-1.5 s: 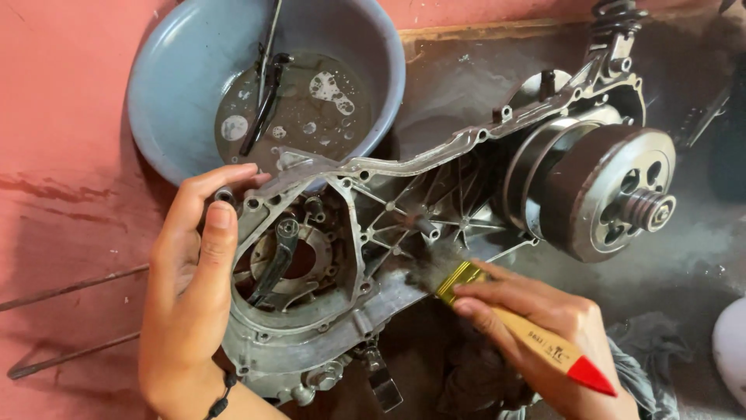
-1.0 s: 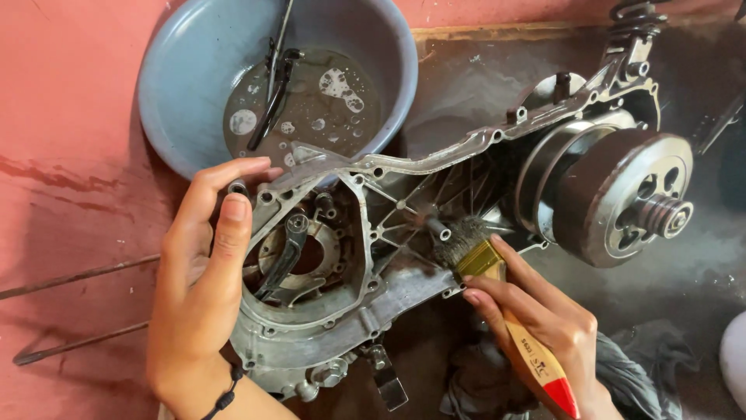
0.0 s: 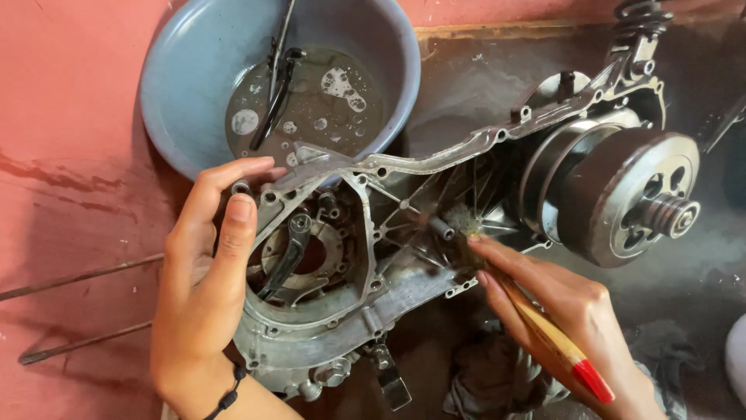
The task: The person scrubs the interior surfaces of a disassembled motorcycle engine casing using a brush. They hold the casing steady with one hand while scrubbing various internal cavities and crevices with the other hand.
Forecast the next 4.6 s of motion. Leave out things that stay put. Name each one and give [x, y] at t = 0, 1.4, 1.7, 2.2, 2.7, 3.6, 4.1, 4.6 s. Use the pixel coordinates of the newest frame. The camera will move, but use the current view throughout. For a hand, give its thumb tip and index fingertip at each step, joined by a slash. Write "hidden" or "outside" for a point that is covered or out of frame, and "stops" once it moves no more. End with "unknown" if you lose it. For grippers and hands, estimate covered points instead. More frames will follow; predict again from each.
wooden paintbrush with red tip: [527, 312] [504, 340] [512, 330] [508, 319] [514, 307] [503, 274] [515, 262] [532, 322]
right hand: [487, 278]/[481, 237] [476, 312]/[479, 268] [476, 318]/[473, 267] [469, 303]/[480, 251] [467, 296]/[470, 274] [468, 273]/[476, 262] [464, 273]/[474, 264] [483, 307]/[486, 291]

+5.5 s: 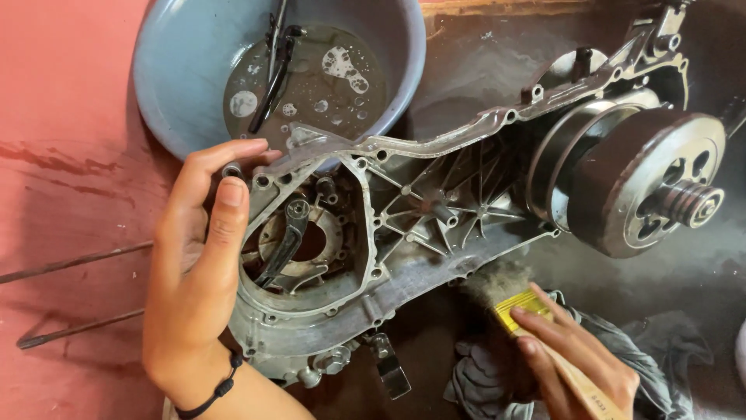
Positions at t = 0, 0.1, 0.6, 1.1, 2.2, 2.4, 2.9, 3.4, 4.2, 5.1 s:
wooden paintbrush with red tip: [557, 359] [557, 356] [504, 378] [504, 368] [590, 336] [540, 371] [566, 361] [602, 337] [549, 360] [519, 379]
right hand: [522, 336]/[515, 315] [521, 334]/[516, 314] [483, 342]/[480, 325] [480, 345]/[476, 324] [543, 313]/[539, 290] [515, 341]/[511, 318] [522, 329]/[519, 305] [553, 310]/[549, 288] [510, 331]/[506, 309] [495, 350]/[486, 333]

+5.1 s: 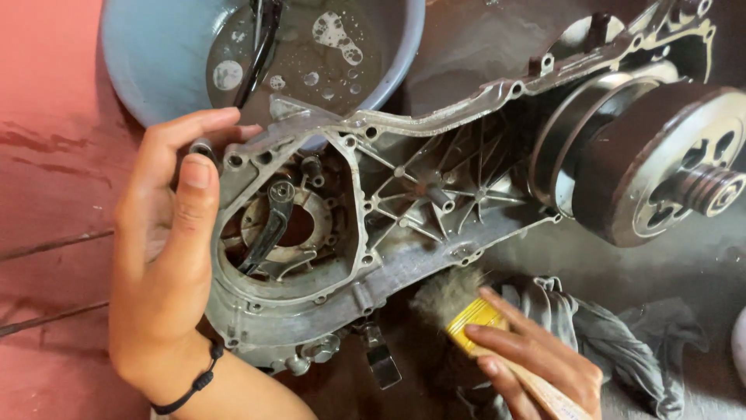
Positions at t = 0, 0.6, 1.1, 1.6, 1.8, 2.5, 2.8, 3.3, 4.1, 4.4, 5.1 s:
wooden paintbrush with red tip: [519, 373] [643, 331] [588, 343] outside outside outside outside outside outside [737, 348] outside
right hand: [494, 343]/[486, 325] [588, 294]/[581, 274] [554, 310]/[547, 287] [729, 334]/[708, 297] outside/[726, 283] [686, 331]/[664, 305] outside/[744, 278] outside outside/[730, 282] [714, 321]/[698, 298] outside

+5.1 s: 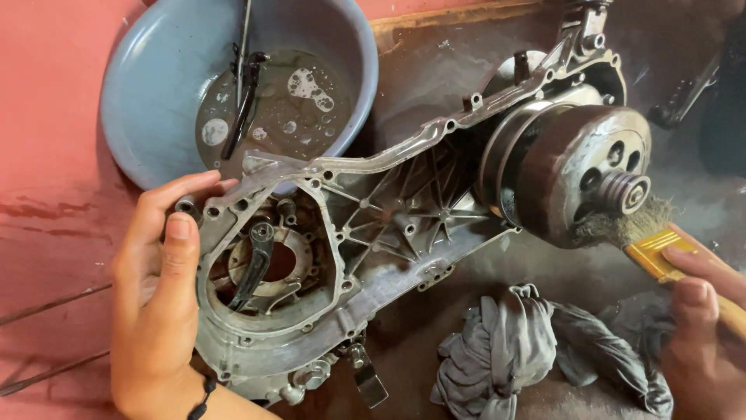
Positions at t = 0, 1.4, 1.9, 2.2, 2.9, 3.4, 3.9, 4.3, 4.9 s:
wooden paintbrush with red tip: [699, 286] [657, 331] [692, 308] [652, 327] [709, 283] [683, 283] [646, 283] [514, 297] [545, 313]
left hand: [185, 212]/[215, 181] [184, 214]/[211, 184] [181, 211]/[212, 180] [181, 208]/[210, 181] [180, 217]/[207, 183] [188, 207]/[215, 175] [199, 197]/[223, 166] [194, 199]/[219, 169] [194, 203]/[221, 173]
right hand: [699, 287]/[675, 265] [615, 303]/[613, 287] [657, 284]/[652, 270] [615, 311]/[610, 290] [720, 289]/[690, 274] unknown

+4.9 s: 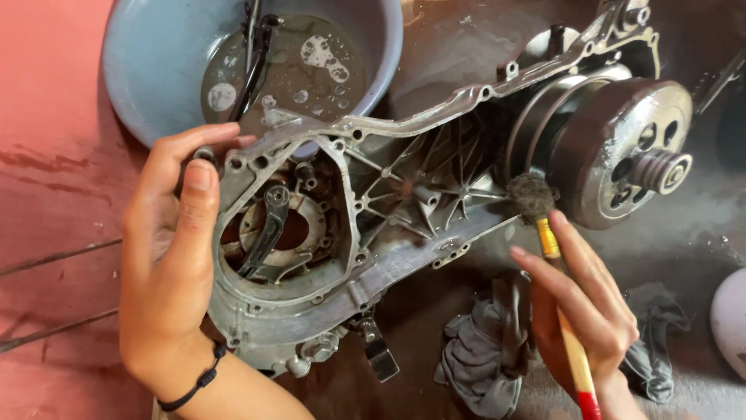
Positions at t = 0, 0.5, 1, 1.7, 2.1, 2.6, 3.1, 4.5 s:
wooden paintbrush with red tip: [563, 303] [579, 325] [570, 325] [640, 300] [575, 314] [573, 312] [523, 331] [435, 346]
right hand: [537, 279]/[520, 260] [565, 288]/[552, 274] [540, 284]/[531, 271] [615, 251]/[603, 241] [535, 282]/[524, 272] [541, 279]/[531, 270] [506, 310]/[500, 308] [414, 322]/[402, 289]

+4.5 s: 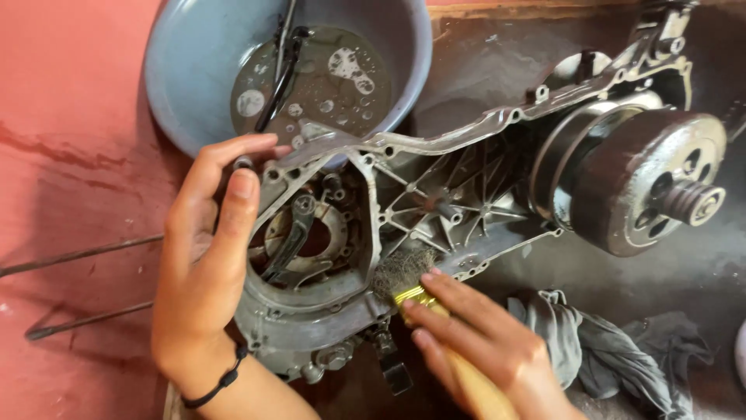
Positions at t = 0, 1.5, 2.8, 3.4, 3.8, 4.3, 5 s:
wooden paintbrush with red tip: [452, 356] [509, 320] [438, 345] [346, 347] [356, 334] [375, 303] [362, 320]
right hand: [431, 330]/[422, 296] [460, 323]/[439, 292] [401, 326]/[398, 294] [344, 317]/[313, 285] [373, 322]/[323, 290] [362, 294]/[336, 257] [365, 308]/[330, 274]

